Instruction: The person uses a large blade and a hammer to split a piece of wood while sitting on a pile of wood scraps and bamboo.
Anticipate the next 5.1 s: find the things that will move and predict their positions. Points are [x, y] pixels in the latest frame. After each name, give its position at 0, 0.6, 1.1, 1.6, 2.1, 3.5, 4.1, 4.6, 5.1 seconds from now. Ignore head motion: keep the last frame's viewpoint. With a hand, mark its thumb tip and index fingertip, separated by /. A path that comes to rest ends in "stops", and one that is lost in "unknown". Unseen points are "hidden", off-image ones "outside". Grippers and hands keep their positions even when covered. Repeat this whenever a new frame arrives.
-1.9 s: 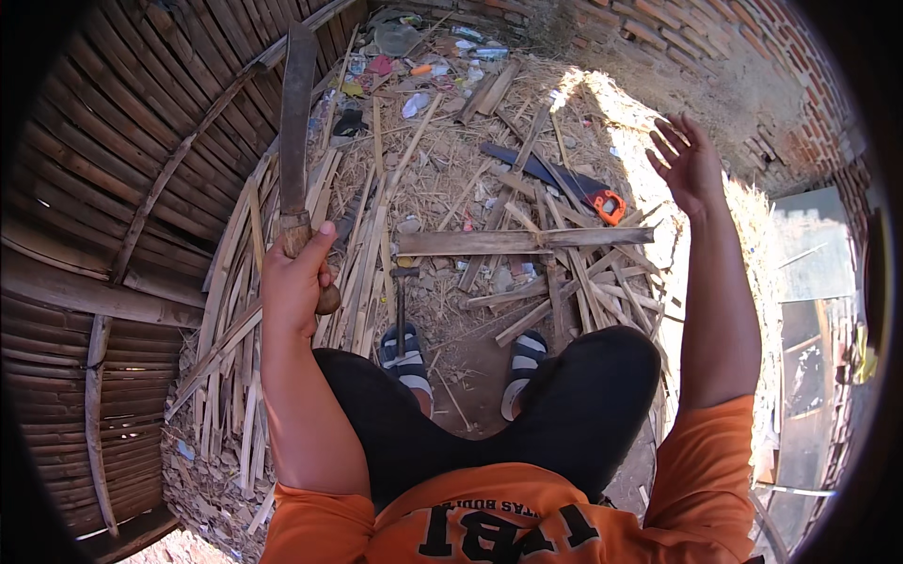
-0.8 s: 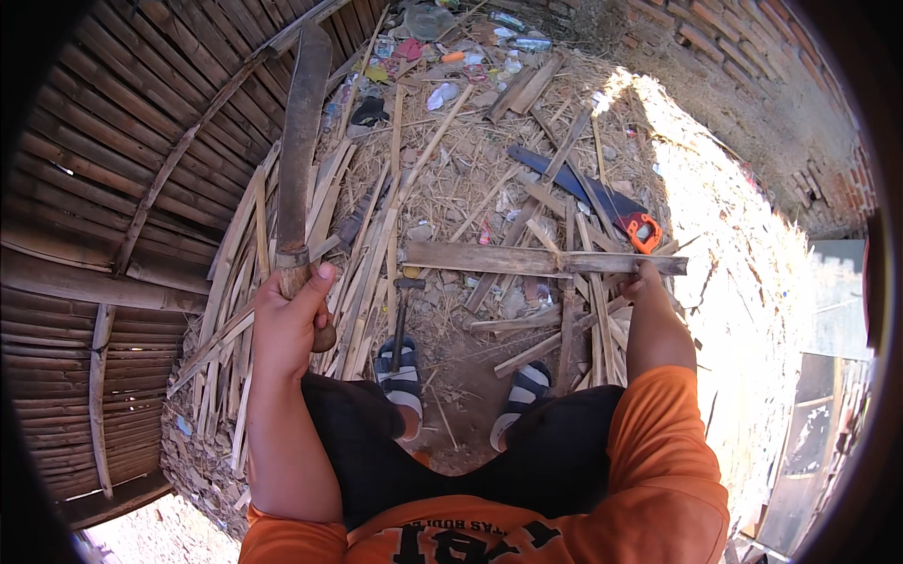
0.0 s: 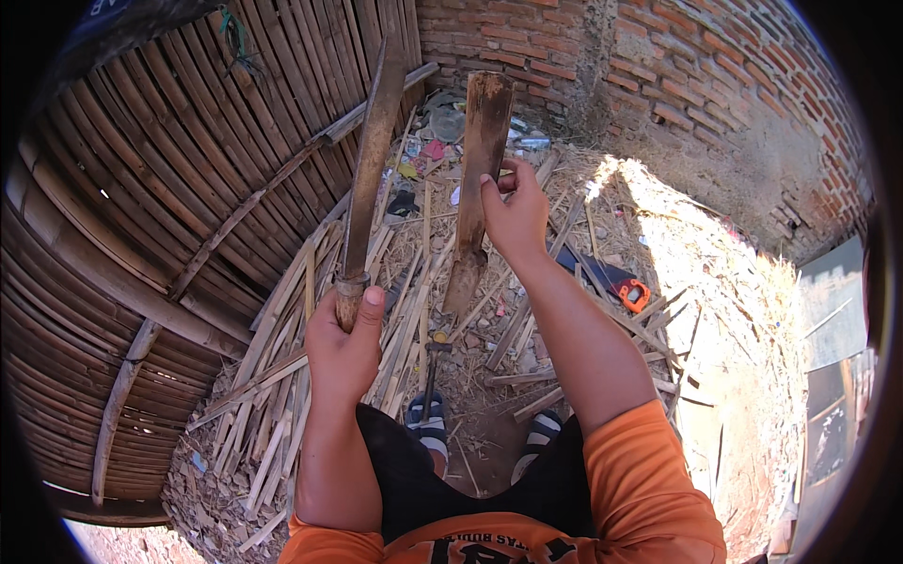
machete with wooden handle: [368, 176] [391, 163] [386, 169] [368, 168] [368, 173] [360, 161] [351, 173] [371, 171] [367, 182]
hammer: [430, 378] [430, 378] [430, 378] [430, 378] [434, 376] [632, 56] [519, 69] outside [521, 70]
wide bamboo plank: [477, 190] [442, 206] [443, 205] [434, 198] [445, 198] [430, 225] [428, 223] [435, 224] [434, 226]
left hand: [376, 287]/[369, 306] [382, 257]/[357, 275] [381, 254]/[355, 274] [354, 261]/[333, 274] [349, 267]/[329, 282] [330, 263]/[295, 277] [333, 269]/[296, 283] [341, 272]/[304, 288] [346, 276]/[306, 294]
right hand: [487, 179]/[498, 169] [445, 196]/[456, 190] [507, 237]/[511, 234] [414, 413]/[419, 394] [415, 422]/[420, 407] [710, 150]/[687, 172] [582, 115]/[608, 136] [606, 47]/[620, 78] [587, 80]/[607, 93]

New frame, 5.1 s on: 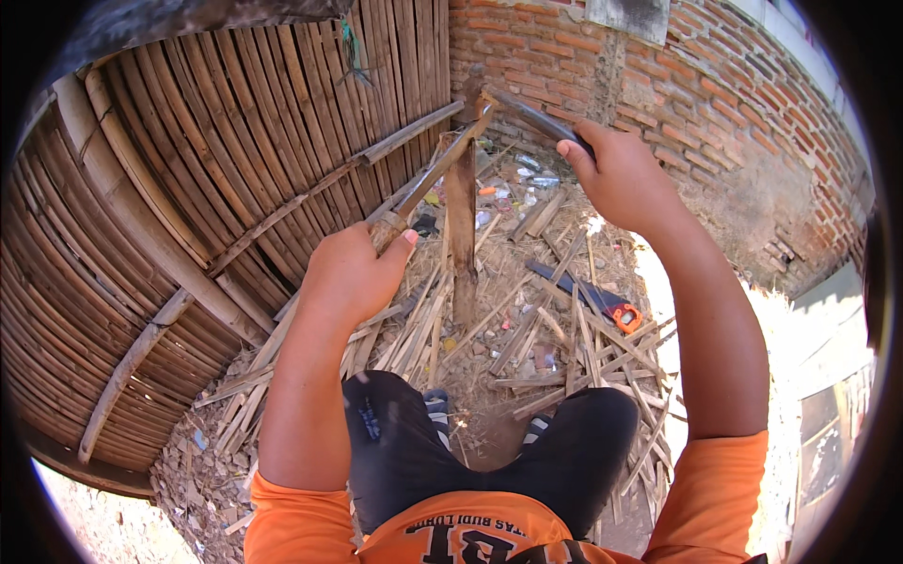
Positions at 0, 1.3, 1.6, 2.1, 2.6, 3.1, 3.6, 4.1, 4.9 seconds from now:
machete with wooden handle: [432, 179] [442, 196] [443, 201] [446, 210] [450, 213] [451, 233] [446, 230] [436, 236] [442, 239]
hammer: [533, 118] [551, 123] [562, 108] [559, 139] [566, 143] [564, 147] [588, 128] [538, 200] [553, 182]
left hand: [413, 236]/[373, 254] [420, 263]/[380, 274] [424, 266]/[385, 275] [424, 269]/[383, 282] [429, 277]/[391, 288] [428, 288]/[390, 295] [420, 289]/[384, 302] [415, 285]/[376, 297] [416, 287]/[381, 286]
right hand: [568, 126]/[584, 134] [578, 156]/[590, 165] [586, 150]/[600, 162] [588, 169]/[604, 180] [579, 191]/[594, 206] [588, 179]/[602, 194] [600, 178]/[605, 194] [563, 225]/[575, 232] [571, 215]/[582, 227]

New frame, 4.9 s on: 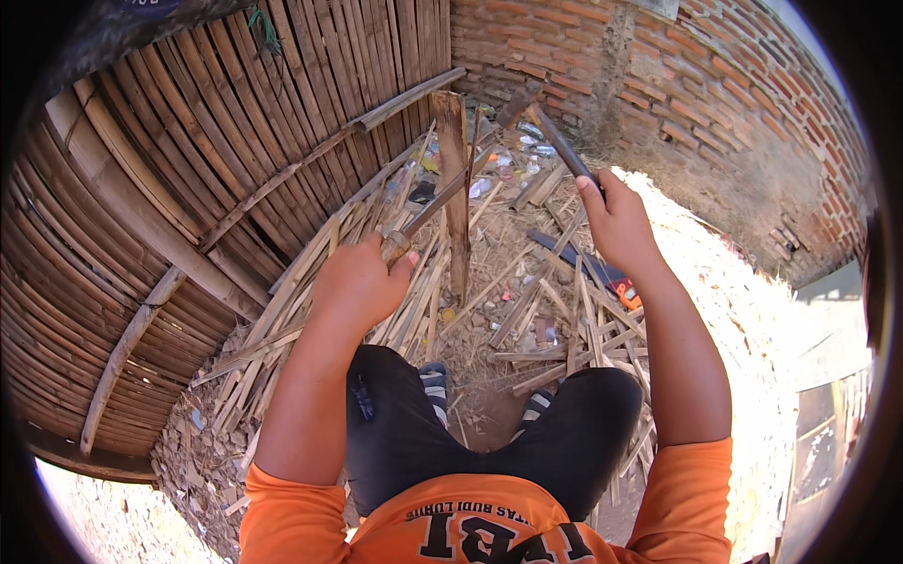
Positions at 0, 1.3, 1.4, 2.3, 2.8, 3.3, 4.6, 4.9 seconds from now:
machete with wooden handle: [437, 203] [440, 213] [437, 214] [442, 217] [439, 218] [448, 226] [448, 236] [430, 229]
hammer: [559, 144] [537, 188] [551, 164] [564, 160] [537, 201] [542, 77] [508, 76] [594, 106]
thin bamboo strip: [471, 162] [476, 171] [475, 172] [479, 177] [472, 176] [485, 180] [486, 188] [461, 192]
left hand: [410, 255]/[372, 255] [386, 275]/[372, 261] [383, 276]/[369, 262] [388, 279]/[377, 261] [389, 278]/[375, 261] [395, 285]/[385, 271] [402, 296]/[389, 276] [386, 294]/[374, 273]
right hand: [578, 179]/[590, 193] [558, 214]/[572, 220] [572, 198]/[583, 211] [568, 206]/[575, 217] [557, 233]/[567, 246] [510, 124]/[541, 131] [512, 126]/[538, 128] [597, 153]/[589, 173]

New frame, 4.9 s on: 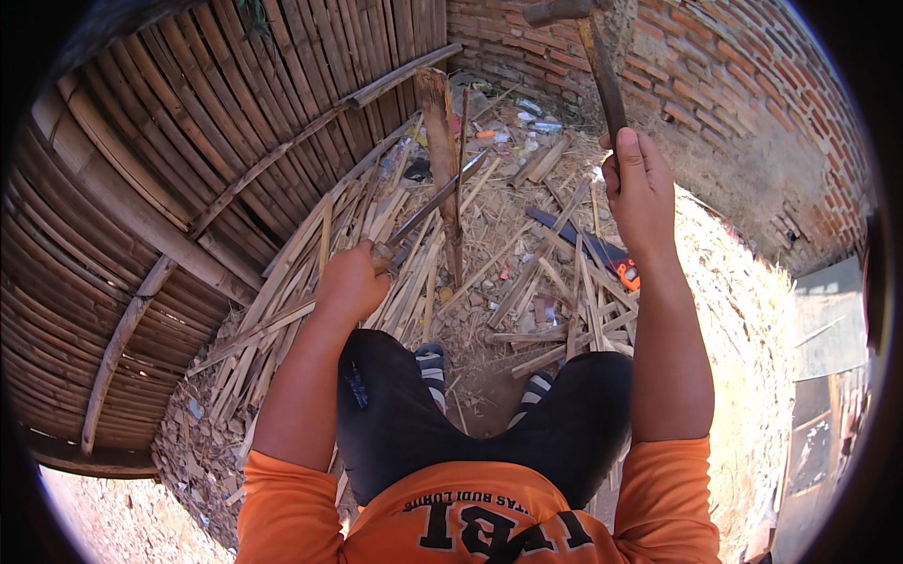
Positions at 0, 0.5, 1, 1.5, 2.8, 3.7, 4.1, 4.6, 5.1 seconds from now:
machete with wooden handle: [427, 209] [437, 211] [444, 215] [436, 213] [442, 225] [450, 241] [447, 246] [439, 232] [437, 227]
hammer: [605, 82] [575, 132] [539, 196] [545, 200] [560, 170] [583, 216] [589, 220] [589, 226] [620, 241]
wide bamboo plank: [444, 175] [459, 173] [465, 173] [453, 172] [461, 173] [460, 168] [452, 173] [439, 161] [432, 166]
thin bamboo strip: [460, 169] [474, 167] [483, 168] [470, 164] [481, 176] [552, 248] [552, 251] [557, 260] [554, 231]
left hand: [382, 277]/[369, 255] [387, 274]/[376, 249] [393, 273]/[383, 250] [388, 272]/[380, 252] [398, 282]/[388, 264] [410, 292]/[401, 275] [403, 293]/[397, 276] [400, 283]/[391, 264] [403, 281]/[394, 263]
right hand: [609, 132]/[598, 152] [585, 180]/[585, 197] [556, 223]/[568, 233] [564, 227]/[572, 241] [561, 219]/[565, 234] [575, 242]/[571, 254] [577, 242]/[572, 259] [579, 242]/[575, 259] [594, 239]/[599, 263]

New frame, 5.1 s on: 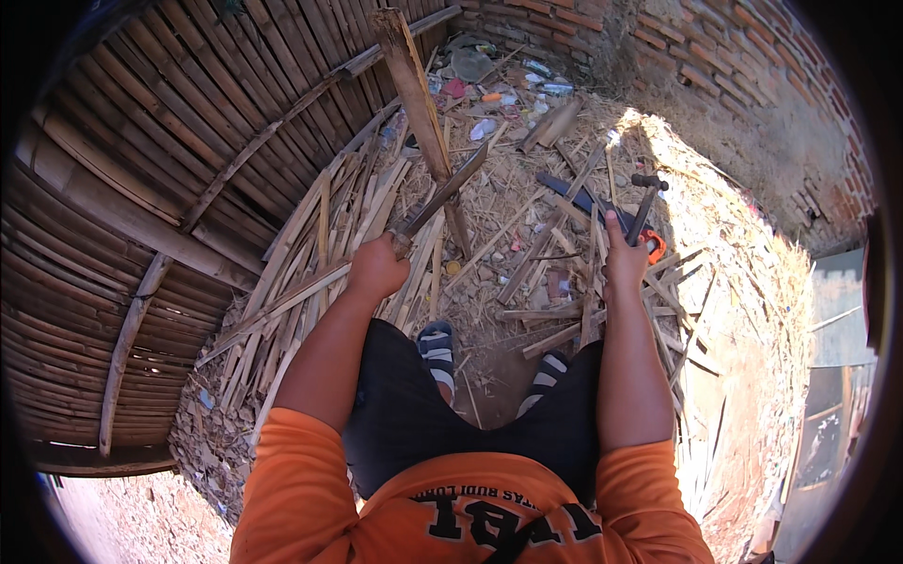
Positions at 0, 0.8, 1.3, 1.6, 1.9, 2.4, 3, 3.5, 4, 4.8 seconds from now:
machete with wooden handle: [437, 200] [465, 200] [468, 201] [450, 176] [420, 112] [410, 78] [405, 71] [374, 65] [368, 67] [368, 72]
hammer: [641, 214] [529, 182] [514, 179] [511, 181] [512, 179] [515, 184] [515, 185] [622, 4] outside outside
wide bamboo plank: [429, 134] [467, 125] [464, 117] [457, 117] [458, 127] [460, 131] [457, 133] [438, 131] [435, 142] [436, 148]
left hand: [403, 261]/[393, 241] [429, 259]/[416, 245] [431, 264]/[417, 249] [421, 255]/[404, 241] [396, 220]/[379, 213] [379, 185]/[356, 180] [369, 186]/[343, 172] [321, 176]/[299, 160] [310, 187]/[290, 163] [313, 190]/[289, 167]
right hand: [612, 212]/[618, 238] [477, 208]/[507, 204] [469, 209]/[492, 206] [464, 211]/[489, 208] [465, 211]/[489, 208] [465, 216]/[489, 213] [463, 215]/[490, 216] [628, 67]/[623, 83] outside/[622, 14] outside/[609, 16]

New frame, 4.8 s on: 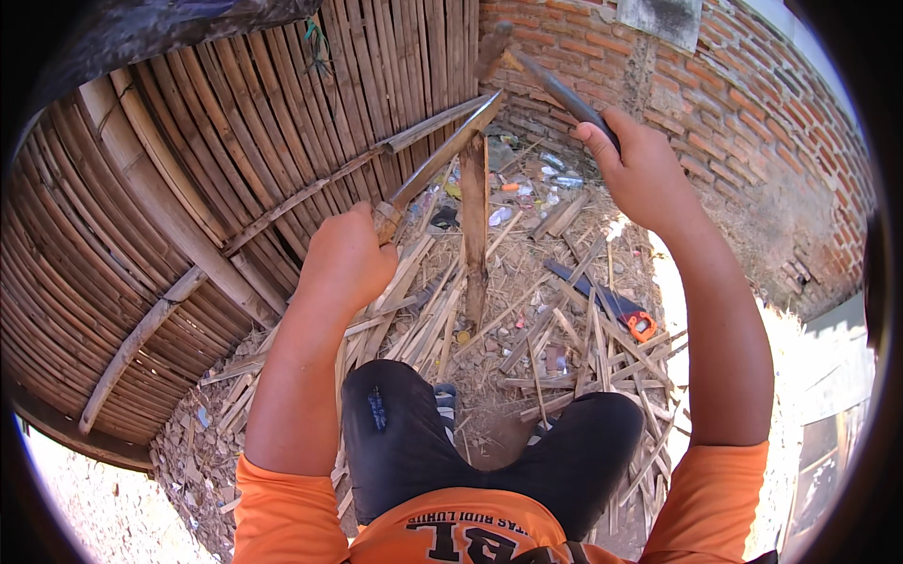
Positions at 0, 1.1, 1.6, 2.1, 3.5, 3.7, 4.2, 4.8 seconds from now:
machete with wooden handle: [435, 164] [432, 168] [437, 171] [441, 174] [453, 198] [453, 200] [457, 206] [450, 209]
hammer: [557, 90] [573, 68] [565, 80] [587, 83] [569, 122] [590, 109] [579, 132] [570, 135]
left hand: [382, 244]/[362, 223] [395, 247]/[362, 233] [397, 240]/[362, 226] [407, 241]/[381, 221] [417, 263]/[389, 250] [421, 266]/[391, 251] [424, 270]/[393, 256] [419, 274]/[388, 266]
right hand: [584, 123]/[603, 140] [596, 112]/[615, 132] [600, 115]/[620, 131] [617, 121]/[630, 137] [606, 154]/[626, 165] [610, 155]/[627, 170] [609, 165]/[627, 177] [604, 164]/[626, 181]

